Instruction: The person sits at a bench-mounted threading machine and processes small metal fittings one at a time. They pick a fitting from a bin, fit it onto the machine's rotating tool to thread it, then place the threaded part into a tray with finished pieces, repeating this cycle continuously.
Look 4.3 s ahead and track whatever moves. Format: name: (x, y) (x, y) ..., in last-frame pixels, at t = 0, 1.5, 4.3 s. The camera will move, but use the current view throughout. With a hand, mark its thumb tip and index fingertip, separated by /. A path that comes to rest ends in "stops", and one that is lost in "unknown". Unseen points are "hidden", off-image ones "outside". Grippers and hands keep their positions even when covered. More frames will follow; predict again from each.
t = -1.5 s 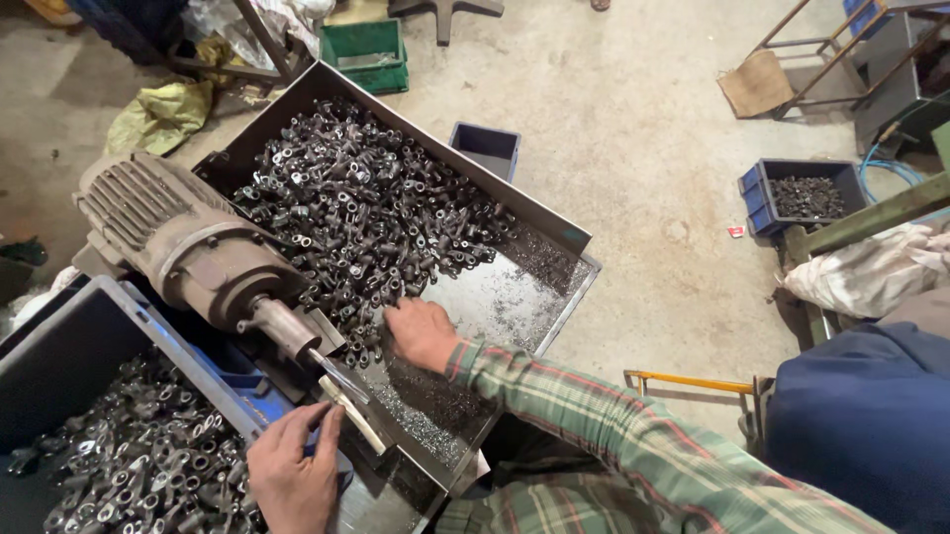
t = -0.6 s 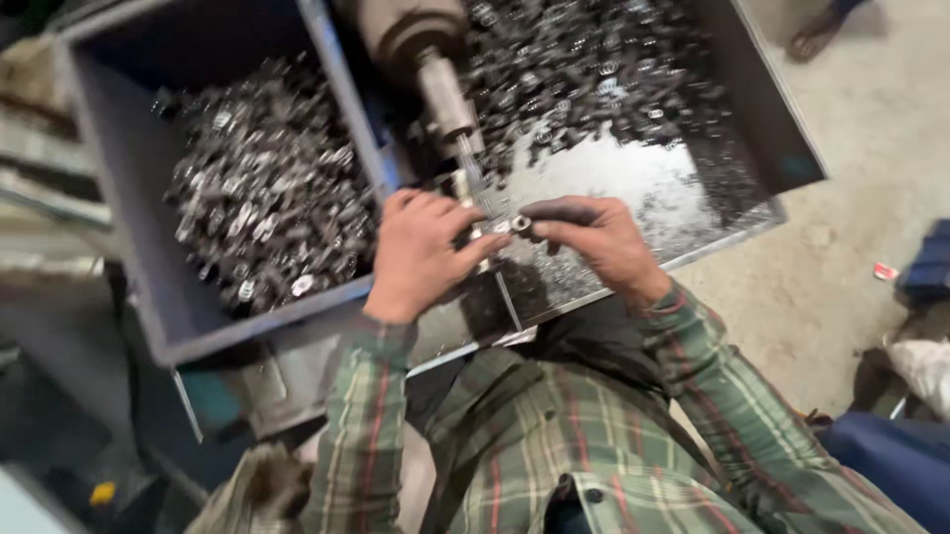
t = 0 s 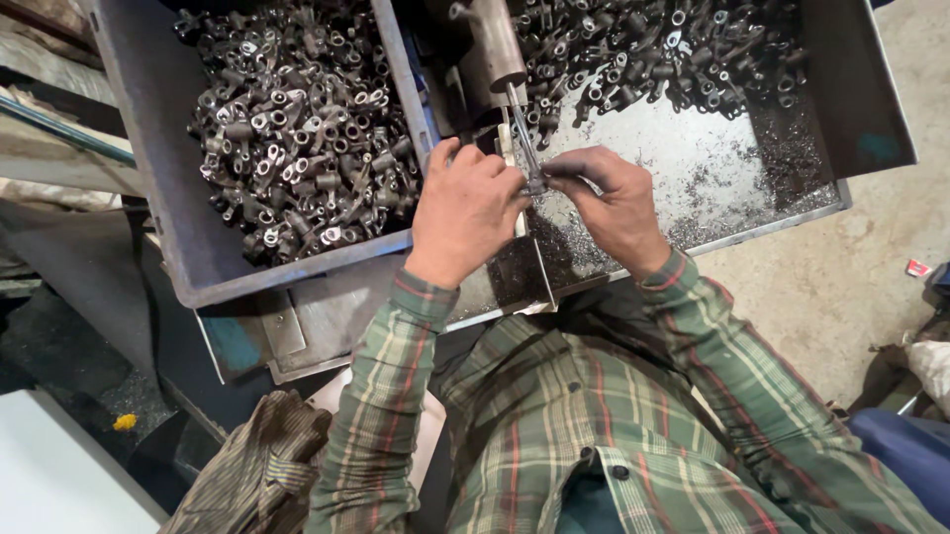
small dark metal fitting: (534, 184) (496, 178) hidden
left hand: (526, 203)/(515, 190) (483, 201)/(477, 183) (448, 144)/(417, 143)
right hand: (554, 183)/(549, 169) (506, 184)/(504, 167) (571, 97)/(593, 63)

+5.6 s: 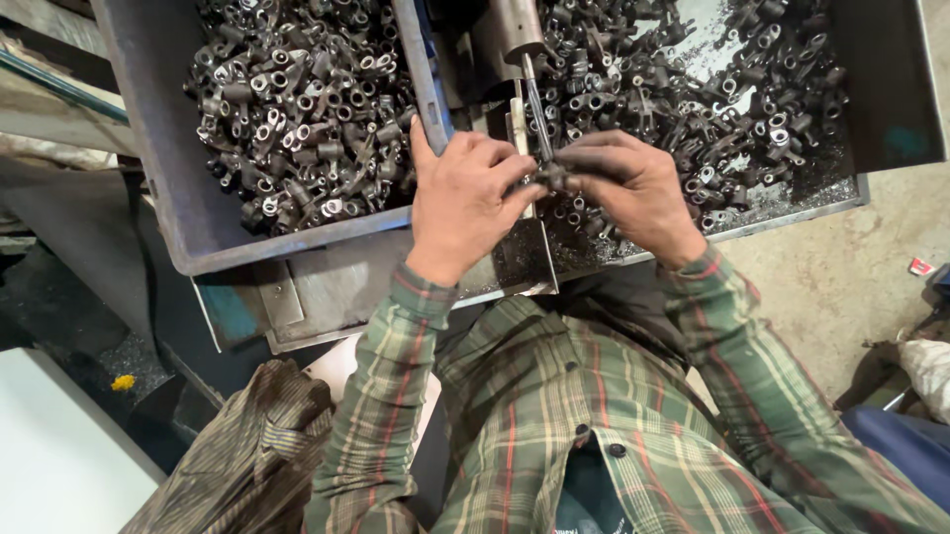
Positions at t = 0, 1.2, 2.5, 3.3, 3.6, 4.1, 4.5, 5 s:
small dark metal fitting: (551, 177) (499, 168) hidden hidden hidden hidden hidden hidden
small dark metal fitting: hidden hidden (650, 89) (551, 156) (542, 130) (539, 130) (519, 131) hidden
left hand: (541, 192)/(529, 170) (489, 174)/(477, 162) (509, 159)/(504, 141) (533, 166)/(528, 161) (514, 151)/(519, 139) (512, 153)/(514, 146) (490, 161)/(491, 155) (504, 143)/(492, 127)
right hand: (573, 183)/(562, 151) (512, 165)/(504, 152) (644, 94)/(649, 73) (574, 154)/(576, 123) (568, 133)/(565, 99) (562, 137)/(562, 102) (600, 154)/(599, 115) (579, 107)/(595, 92)

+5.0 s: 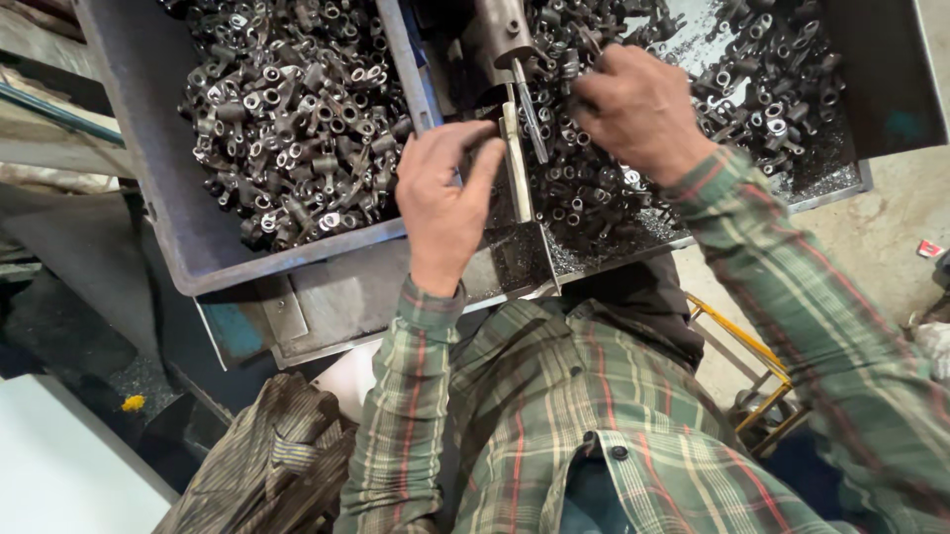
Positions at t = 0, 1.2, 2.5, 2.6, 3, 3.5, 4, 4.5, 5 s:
small dark metal fitting: (588, 56) (534, 122) (517, 127) (516, 165) (506, 178) (497, 170) (491, 154) (491, 127) (485, 136)
left hand: (499, 147)/(486, 131) (505, 142)/(510, 131) (512, 181)/(486, 147) (518, 192)/(494, 159) (489, 189)/(487, 172) (488, 180)/(482, 166) (473, 167)/(471, 150) (470, 145)/(470, 134) (469, 152)/(469, 143)
right hand: (574, 106)/(589, 90) (560, 121)/(548, 98) (570, 124)/(583, 90) (547, 159)/(547, 131) (519, 171)/(520, 158) (513, 168)/(516, 156) (496, 140)/(507, 137) (502, 101)/(500, 112) (499, 123)/(507, 125)

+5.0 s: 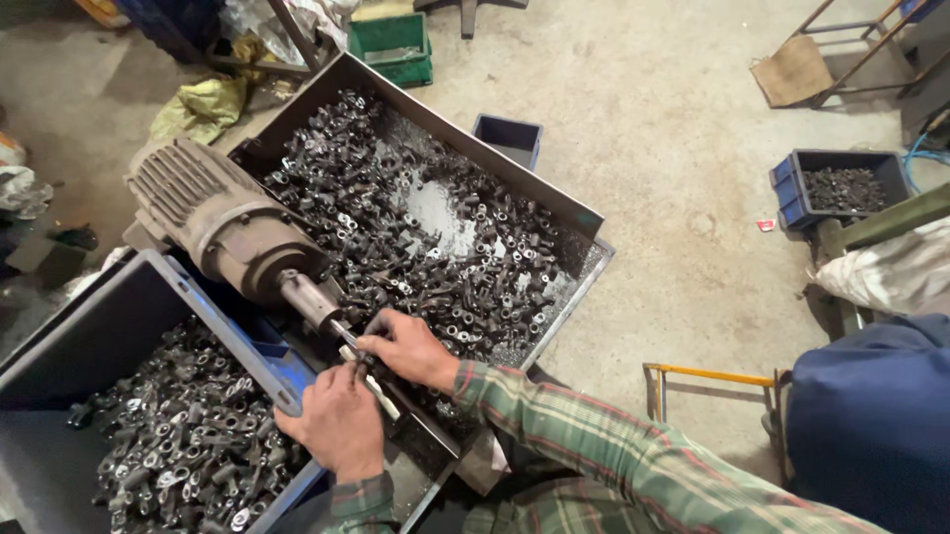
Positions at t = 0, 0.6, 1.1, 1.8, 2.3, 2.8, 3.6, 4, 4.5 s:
small dark metal fitting: (362, 357) (384, 385) hidden hidden hidden hidden hidden hidden hidden
small dark metal fitting: hidden hidden hidden (432, 341) (410, 355) (401, 351) (390, 346) (304, 382) hidden
left hand: (357, 375)/(354, 369) (376, 397)/(371, 392) (304, 401)/(304, 389) (410, 363)/(386, 357) (407, 370)/(398, 369) (390, 369)/(389, 368) (381, 363)/(379, 362) (320, 401)/(317, 392) (399, 373)/(375, 365)
right hand: (364, 344)/(375, 339) (388, 362)/(397, 365) (442, 307)/(427, 295) (449, 340)/(428, 327) (428, 347)/(406, 331) (418, 340)/(394, 314) (403, 338)/(384, 315) (461, 311)/(452, 282) (452, 323)/(437, 312)

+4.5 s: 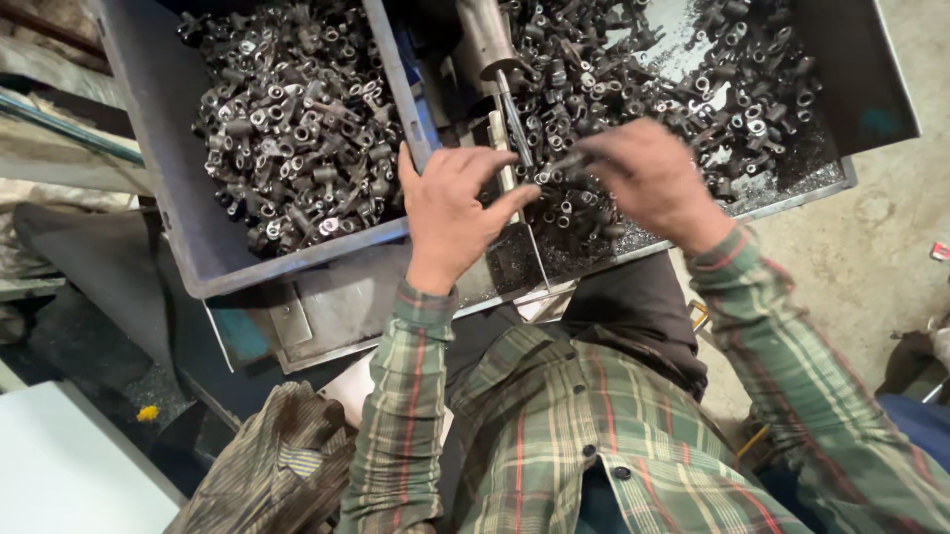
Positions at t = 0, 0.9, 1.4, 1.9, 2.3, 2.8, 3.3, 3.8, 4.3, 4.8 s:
small dark metal fitting: (555, 172) (477, 177) (474, 176) (475, 174) (476, 176) (478, 173) (483, 175) (489, 177) (518, 152) (508, 144)
left hand: (521, 187)/(501, 163) (475, 180)/(466, 173) (477, 179)/(465, 169) (474, 178)/(463, 169) (473, 181)/(463, 171) (477, 178)/(463, 170) (483, 180)/(472, 169) (488, 179)/(476, 172) (505, 165)/(498, 153) (491, 156)/(484, 138)
right hand: (595, 167)/(589, 145) (593, 99)/(599, 61) outside (602, 152)/(607, 130) (605, 148)/(603, 134) (712, 83)/(762, 41) outside (727, 79)/(739, 44) (540, 155)/(536, 124) (526, 144)/(522, 121)

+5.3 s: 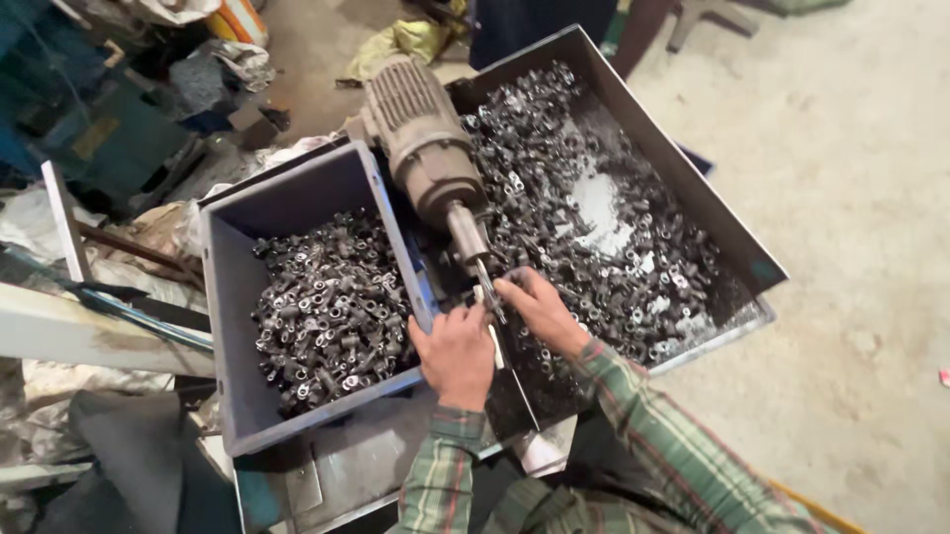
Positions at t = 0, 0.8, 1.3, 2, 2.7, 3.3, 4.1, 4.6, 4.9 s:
small dark metal fitting: (491, 301) (495, 300) (495, 300) (497, 308) (481, 311) (482, 315) stops
right hand: (490, 274)/(492, 276) (502, 280)/(508, 291) (501, 287)/(506, 292) (502, 283)/(496, 294) (487, 288)/(488, 293) (488, 287)/(486, 296) (511, 310)/(537, 251) (719, 119)/(762, 87) (639, 189)/(625, 191)

